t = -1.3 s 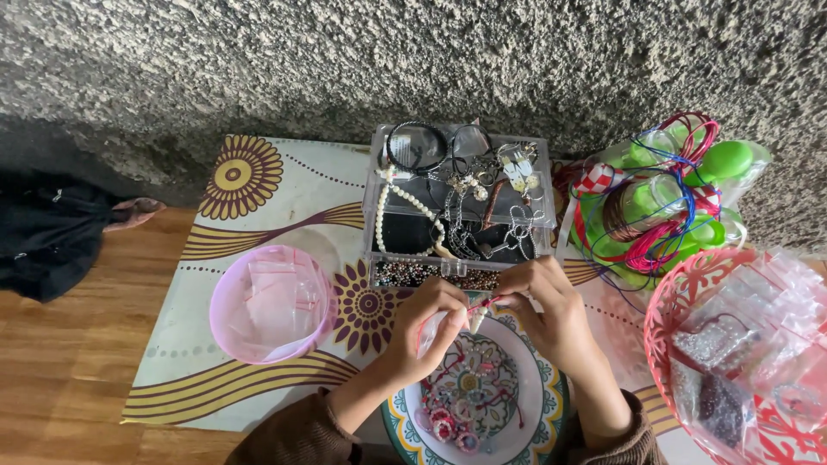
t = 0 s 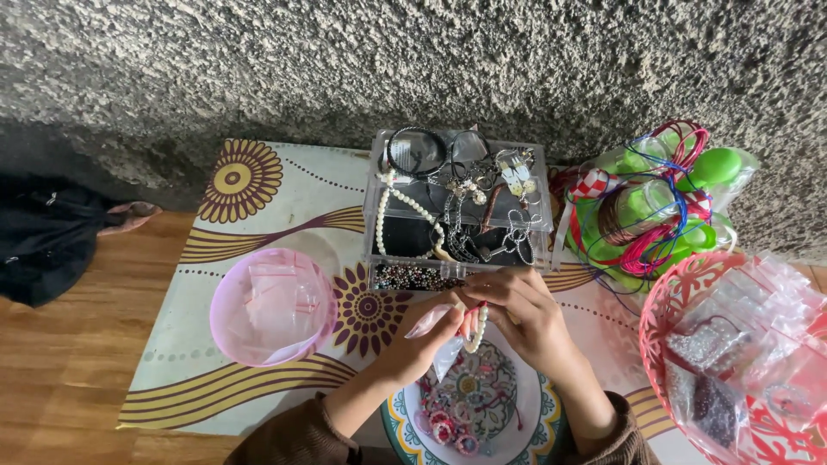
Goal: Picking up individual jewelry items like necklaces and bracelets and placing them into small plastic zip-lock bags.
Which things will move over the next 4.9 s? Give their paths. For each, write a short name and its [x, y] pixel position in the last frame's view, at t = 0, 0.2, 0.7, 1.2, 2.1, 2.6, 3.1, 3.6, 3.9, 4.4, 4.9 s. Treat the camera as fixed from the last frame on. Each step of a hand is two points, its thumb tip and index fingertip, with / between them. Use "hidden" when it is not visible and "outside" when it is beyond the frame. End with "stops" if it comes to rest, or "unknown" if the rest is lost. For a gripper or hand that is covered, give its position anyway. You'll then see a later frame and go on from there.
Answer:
white bead bracelet with red cord: [476, 328] [480, 320] [516, 310] [509, 322] [498, 319] [497, 319] [482, 330] [477, 336] [472, 342] [462, 348] [460, 351]
small clear zip-lock bag: [438, 340] [441, 337] [465, 346] [474, 358] [477, 347] [479, 338] [476, 341] [472, 343] [469, 345] [461, 348] [460, 347]
left hand: [459, 313]/[465, 333] [457, 313]/[475, 314] [462, 314]/[498, 320] [471, 345]/[510, 352] [470, 335]/[508, 343] [475, 329]/[504, 340] [467, 323]/[502, 338] [468, 317]/[474, 350] [462, 314]/[495, 350] [460, 309]/[509, 327] [454, 310]/[489, 344]
right hand: [480, 310]/[472, 292] [486, 308]/[483, 290] [533, 294]/[536, 276] [526, 312]/[530, 294] [526, 311]/[511, 301] [503, 322]/[502, 303] [501, 323]/[486, 313] [502, 328]/[485, 316] [502, 327]/[492, 307] [490, 337]/[481, 288] [499, 341]/[492, 294]

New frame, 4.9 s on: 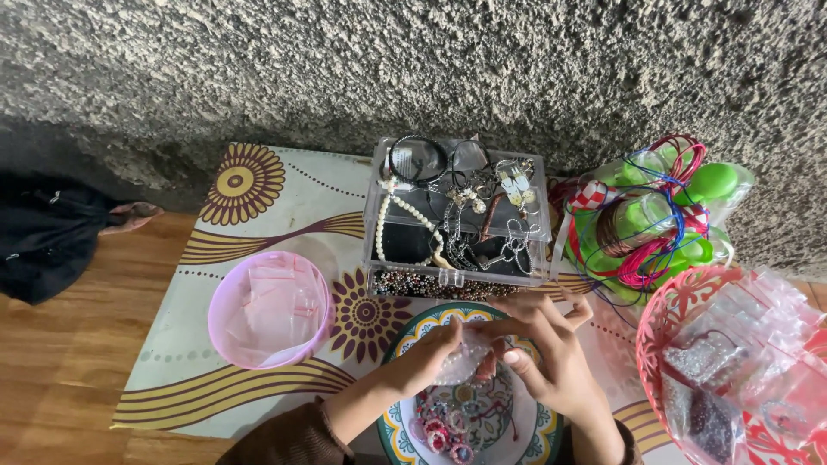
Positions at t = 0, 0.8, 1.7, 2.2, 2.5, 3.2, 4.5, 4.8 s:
white bead bracelet with red cord: [461, 362] [455, 372] [460, 345] hidden hidden hidden hidden hidden
small clear zip-lock bag: [461, 358] [456, 367] [461, 339] [465, 327] [470, 323] [477, 323] [471, 330] [468, 327]
left hand: [457, 320]/[490, 356] [454, 320]/[517, 348] [442, 312]/[468, 309] [468, 327]/[467, 321] [469, 327]/[474, 318] [468, 325]/[463, 325] [479, 339]/[470, 335] [479, 335]/[470, 330]
right hand: [501, 353]/[495, 306] [484, 364]/[481, 312] [481, 333]/[490, 329] [480, 334]/[489, 320] [484, 333]/[492, 327] [493, 330]/[499, 325] [480, 339]/[488, 335] [480, 339]/[488, 335]

